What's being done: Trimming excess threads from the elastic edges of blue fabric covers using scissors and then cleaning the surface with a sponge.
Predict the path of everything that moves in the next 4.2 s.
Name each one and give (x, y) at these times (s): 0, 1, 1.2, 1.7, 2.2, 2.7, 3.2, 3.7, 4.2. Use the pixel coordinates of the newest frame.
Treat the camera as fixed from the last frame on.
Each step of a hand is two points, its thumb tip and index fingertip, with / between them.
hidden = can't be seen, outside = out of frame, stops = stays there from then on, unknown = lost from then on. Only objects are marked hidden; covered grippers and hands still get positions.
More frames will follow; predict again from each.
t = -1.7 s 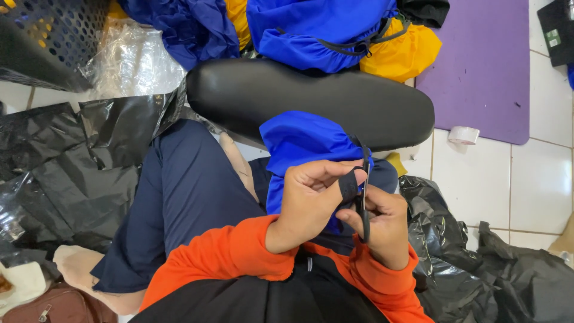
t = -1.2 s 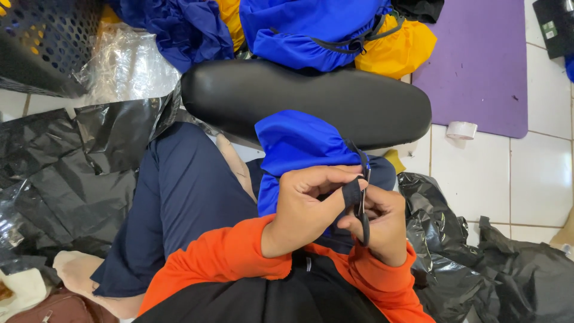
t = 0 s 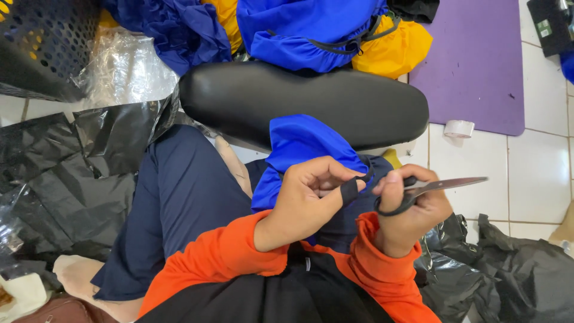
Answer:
blue fabric cover with black elastic edge: (303, 146) (316, 192) (327, 202) (341, 203) (341, 191) (336, 203) stops
black-handled scissors: (417, 190) (403, 187) (426, 192) (422, 175) (404, 171) (444, 196) (393, 239) (384, 237) (379, 234)
left hand: (362, 185)/(357, 182) (294, 145)/(299, 136) (291, 146)/(291, 136) (294, 168)/(339, 153) (371, 222)/(362, 140) (354, 176)/(350, 177) (348, 178)/(354, 176) (351, 181)/(357, 177) (355, 184)/(364, 180)
right hand: (394, 171)/(392, 175) (361, 201)/(371, 176) (386, 210)/(394, 183) (398, 184)/(397, 165) (378, 176)/(378, 152) (470, 231)/(411, 197) (434, 266)/(361, 266) (427, 264)/(355, 268) (419, 263)/(351, 266)

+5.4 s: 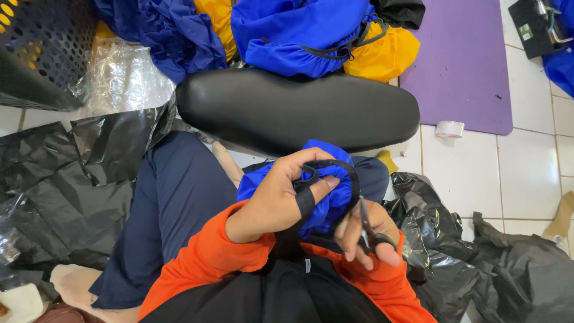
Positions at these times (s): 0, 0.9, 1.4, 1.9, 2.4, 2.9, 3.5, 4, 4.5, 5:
blue fabric cover with black elastic edge: (327, 197) (308, 178) (314, 180) (320, 189) (306, 161) (298, 147) (288, 117) (297, 138) (324, 157) (327, 105)
black-handled scissors: (368, 229) (391, 188) (421, 190) (445, 181) (418, 166) (385, 187) (368, 196) stops
left hand: (336, 178)/(343, 171) (293, 141)/(296, 122) (282, 151)/(277, 124) (231, 168)/(221, 100) (360, 223)/(356, 167) (342, 183)/(350, 154) (328, 135)/(318, 99) (330, 157)/(304, 127) (345, 186)/(354, 183) (285, 143)/(276, 143)
right hand: (392, 259)/(345, 259) (350, 198)/(366, 187) (385, 202)/(398, 192) (418, 187)/(429, 176) (398, 170)/(398, 147) (362, 190)/(391, 170) (359, 205)/(374, 210) (338, 171)/(352, 175) (410, 167)/(409, 184) (535, 158)/(522, 166)

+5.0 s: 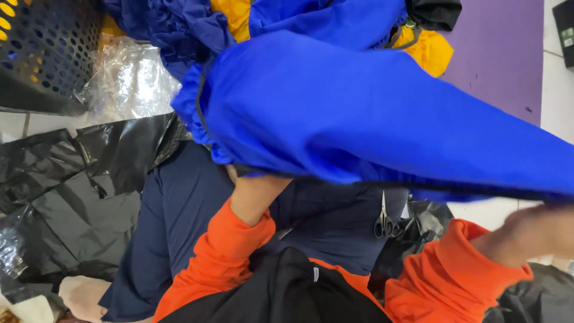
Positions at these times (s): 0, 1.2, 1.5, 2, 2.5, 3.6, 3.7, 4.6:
blue fabric cover with black elastic edge: (350, 121) (283, 139) (296, 131) (339, 127) (372, 102) (304, 115) (303, 113) (295, 109)
left hand: (304, 165)/(294, 161) (168, 136)/(185, 123) (146, 103)/(146, 129) (270, 121)/(261, 130) (224, 119)/(218, 118) (188, 99)/(181, 91) (188, 108)/(182, 93) (204, 116)/(207, 115)
right hand: outside/(558, 204) (356, 194)/(357, 158) (437, 146)/(435, 127) (323, 171)/(313, 163) (372, 92)/(374, 88) (302, 227)/(291, 202) (300, 218)/(287, 198) (296, 129)/(304, 104)

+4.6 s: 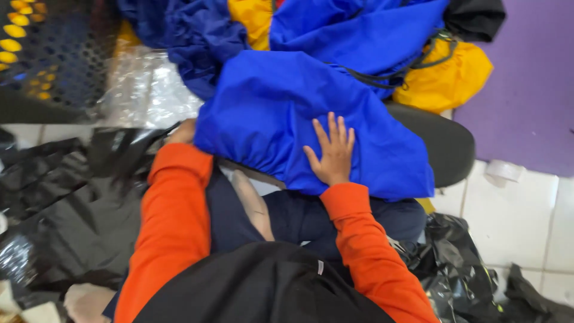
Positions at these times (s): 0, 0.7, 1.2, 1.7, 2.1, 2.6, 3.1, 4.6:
blue fabric cover with black elastic edge: (305, 126) (316, 117) (299, 122) (327, 126) (324, 126) (324, 130) (318, 135) (334, 133)
yellow sponge: (426, 205) (426, 205) (426, 205) (426, 205) (426, 205) (426, 205) (426, 205) (488, 212)
left hand: (209, 128)/(213, 126) (345, 149)/(357, 134) (357, 147)/(365, 128) (359, 145)/(374, 125) (368, 142)/(369, 111) (388, 159)/(385, 118) (391, 176)/(396, 132) (352, 162)/(347, 137)
right hand: (305, 148)/(314, 121) (331, 153)/(331, 140) (393, 179)/(397, 175) (499, 166)/(490, 160) (481, 125)/(468, 122) (465, 138)/(455, 133) (452, 176)/(453, 168) (467, 210)/(490, 217)

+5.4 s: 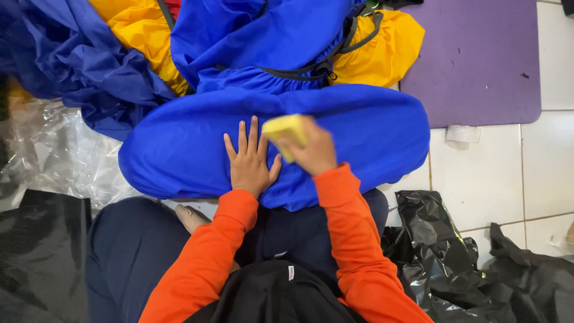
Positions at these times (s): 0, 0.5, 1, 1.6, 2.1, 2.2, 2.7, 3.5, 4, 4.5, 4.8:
yellow sponge: (285, 135) (356, 101) (372, 110) (368, 154) (454, 175) (422, 176) (415, 185) (347, 171) (372, 153) (393, 115) (441, 122)
black motorcycle seat: hidden hidden hidden hidden hidden hidden (322, 197) (325, 190) (331, 188) (337, 152) (341, 130)
left hand: (279, 156)/(267, 125) (280, 150)/(267, 118) (281, 150)/(269, 118) (281, 146)/(275, 121) (277, 117)/(263, 119) (302, 125)/(293, 104) (316, 145)/(322, 139) (315, 135)/(320, 127) (316, 136)/(319, 127) (318, 168)/(322, 162) (334, 114)/(347, 70)
right hand: (278, 141)/(296, 120) (344, 107)/(366, 99) (364, 105)/(383, 101) (362, 150)/(381, 147) (447, 169)/(464, 174) (415, 173)/(432, 179) (411, 182)/(424, 186) (345, 172)/(361, 164) (369, 152)/(385, 149) (389, 113)/(404, 113) (446, 117)/(449, 126)

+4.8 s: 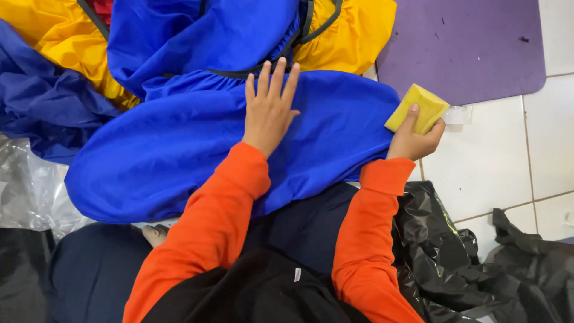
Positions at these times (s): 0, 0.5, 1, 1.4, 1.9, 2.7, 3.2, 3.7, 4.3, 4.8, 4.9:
blue fabric cover with black elastic edge: (235, 146) (245, 155) (237, 159) (226, 162) (199, 183) (163, 177) (177, 171) (130, 197) (136, 194) (173, 178) (172, 178)
yellow sponge: (417, 111) (370, 108) (350, 98) (384, 104) (269, 125) (148, 127) (136, 96) (172, 162) (70, 235) (275, 174) (206, 192)
black motorcycle seat: (281, 139) (279, 101) (275, 101) (268, 107) hidden hidden hidden hidden hidden hidden hidden
left hand: (296, 115)/(297, 67) (292, 153)/(302, 141) (290, 151)/(297, 142) (288, 155)/(296, 145) (150, 163)/(149, 158) (140, 162)/(146, 172) (160, 167)/(159, 164) (88, 153)/(87, 138) outside (179, 183)/(165, 179) (172, 174)/(158, 173)
right hand: (418, 106)/(424, 116) (364, 102)/(383, 98) (342, 92)/(362, 90) (380, 99)/(401, 103) (261, 125)/(283, 118) (143, 132)/(154, 117) (133, 98)/(141, 88) (180, 180)/(172, 161) (101, 242)/(65, 233) (277, 186)/(277, 171) (216, 205)/(213, 191)

